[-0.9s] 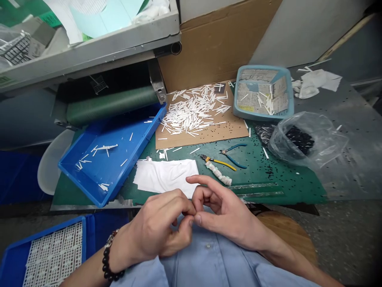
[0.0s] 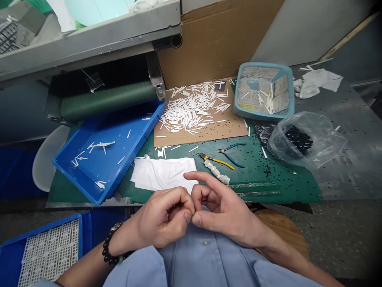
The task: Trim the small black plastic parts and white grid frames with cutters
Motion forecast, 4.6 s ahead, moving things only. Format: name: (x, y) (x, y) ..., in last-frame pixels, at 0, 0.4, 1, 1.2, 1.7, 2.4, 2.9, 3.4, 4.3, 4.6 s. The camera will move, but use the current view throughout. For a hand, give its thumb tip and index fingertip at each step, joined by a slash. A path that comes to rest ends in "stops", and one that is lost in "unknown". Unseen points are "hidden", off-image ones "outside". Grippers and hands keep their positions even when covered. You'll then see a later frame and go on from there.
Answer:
blue-handled cutters: (230, 153) (230, 153) (230, 153) (228, 151) (235, 151) (191, 177) (179, 183) (183, 192) (178, 190) (180, 190)
left hand: (186, 214)/(186, 218) (184, 209)/(188, 214) (194, 183)/(192, 190) (195, 184)/(194, 191) (193, 184)/(192, 191) (186, 172)/(203, 167) (175, 173)/(194, 175) (186, 196)/(187, 171) (174, 194)/(180, 173) (175, 194)/(180, 179)
right hand: (193, 219)/(185, 177) (192, 215)/(185, 185) (231, 162)/(228, 155) (234, 160)/(231, 143) (240, 158)/(237, 154) (210, 183)/(201, 189) (202, 170)/(206, 184) (205, 178)/(212, 188) (196, 185)/(207, 195) (198, 185)/(209, 197)

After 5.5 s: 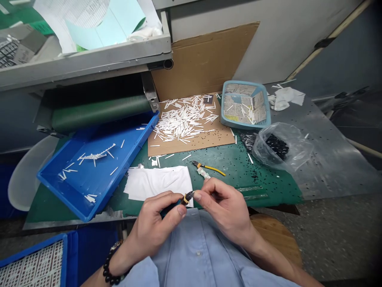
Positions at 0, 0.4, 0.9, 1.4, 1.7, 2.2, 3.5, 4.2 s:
blue-handled cutters: (180, 203) (173, 200) (177, 204) (179, 204) (176, 198) (173, 199) (174, 180) (182, 171)
left hand: (185, 207)/(189, 210) (177, 204)/(182, 201) (177, 207)/(181, 188) (177, 205)/(180, 197) (175, 198)/(178, 193) (177, 208)/(182, 191) (106, 181)/(174, 171) (146, 176)/(178, 171)

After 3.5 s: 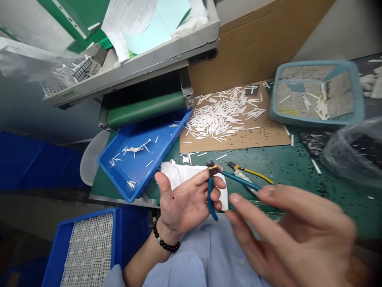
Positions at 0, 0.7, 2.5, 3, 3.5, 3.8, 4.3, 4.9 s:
blue-handled cutters: (217, 180) (223, 171) hidden (298, 170) stops
yellow cutters with wrapped handle: (246, 173) (246, 173) (246, 173) (248, 173) (246, 176) (239, 172) (218, 183) (189, 184)
white plastic grid frame: (142, 146) (142, 146) (142, 142) (164, 160) (194, 183) (184, 183) stops
left hand: (155, 172)/(219, 170) (187, 172)/(220, 170) (142, 144)/(142, 138) unknown

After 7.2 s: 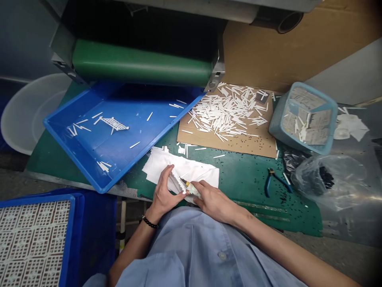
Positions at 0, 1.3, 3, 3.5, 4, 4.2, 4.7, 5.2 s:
yellow cutters with wrapped handle: (191, 189) (189, 186) hidden hidden (205, 202) (214, 201) (218, 191) (231, 198)
white plastic grid frame: (177, 182) (178, 181) outside outside hidden hidden hidden hidden
left hand: (187, 190)/(173, 166) (187, 193)/(172, 164) outside outside unknown
right hand: (196, 197)/(189, 183) (191, 190)/(188, 184) unknown

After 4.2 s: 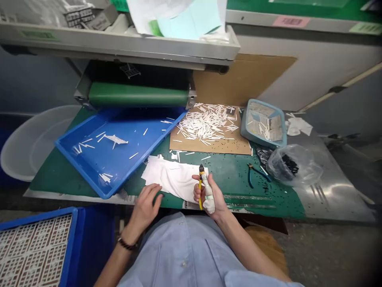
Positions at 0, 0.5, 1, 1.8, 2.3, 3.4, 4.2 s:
yellow cutters with wrapped handle: (204, 190) (208, 184) (217, 184) (217, 189) (221, 187) (182, 184) (180, 184)
white plastic grid frame: (116, 140) (116, 140) (116, 140) (115, 140) (119, 133) (171, 179) (170, 179)
left hand: (157, 196)/(160, 187) (169, 185)/(163, 171) (173, 170)/(174, 169) (124, 142)/(114, 130) (129, 133)/(119, 126) (177, 184)/(165, 163) (179, 185)/(165, 163)
right hand: (209, 173)/(194, 177) (206, 189)/(201, 176) (213, 183)/(206, 175) (225, 175)/(208, 178) (215, 179)/(212, 178) (187, 191)/(182, 186) (184, 188)/(180, 184)

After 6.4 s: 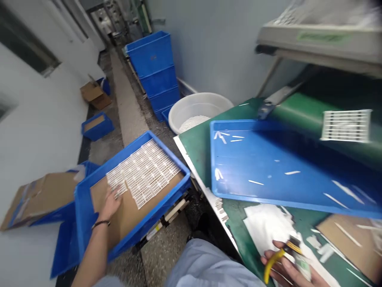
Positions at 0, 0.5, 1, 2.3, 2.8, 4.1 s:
white plastic grid frame: (346, 126) (346, 126) (280, 162) (340, 274) (324, 285) (324, 278)
left hand: (120, 194)/(118, 185) (277, 155)/(292, 129) (300, 168)/(283, 158) outside/(350, 265) outside/(339, 274) outside/(321, 249)

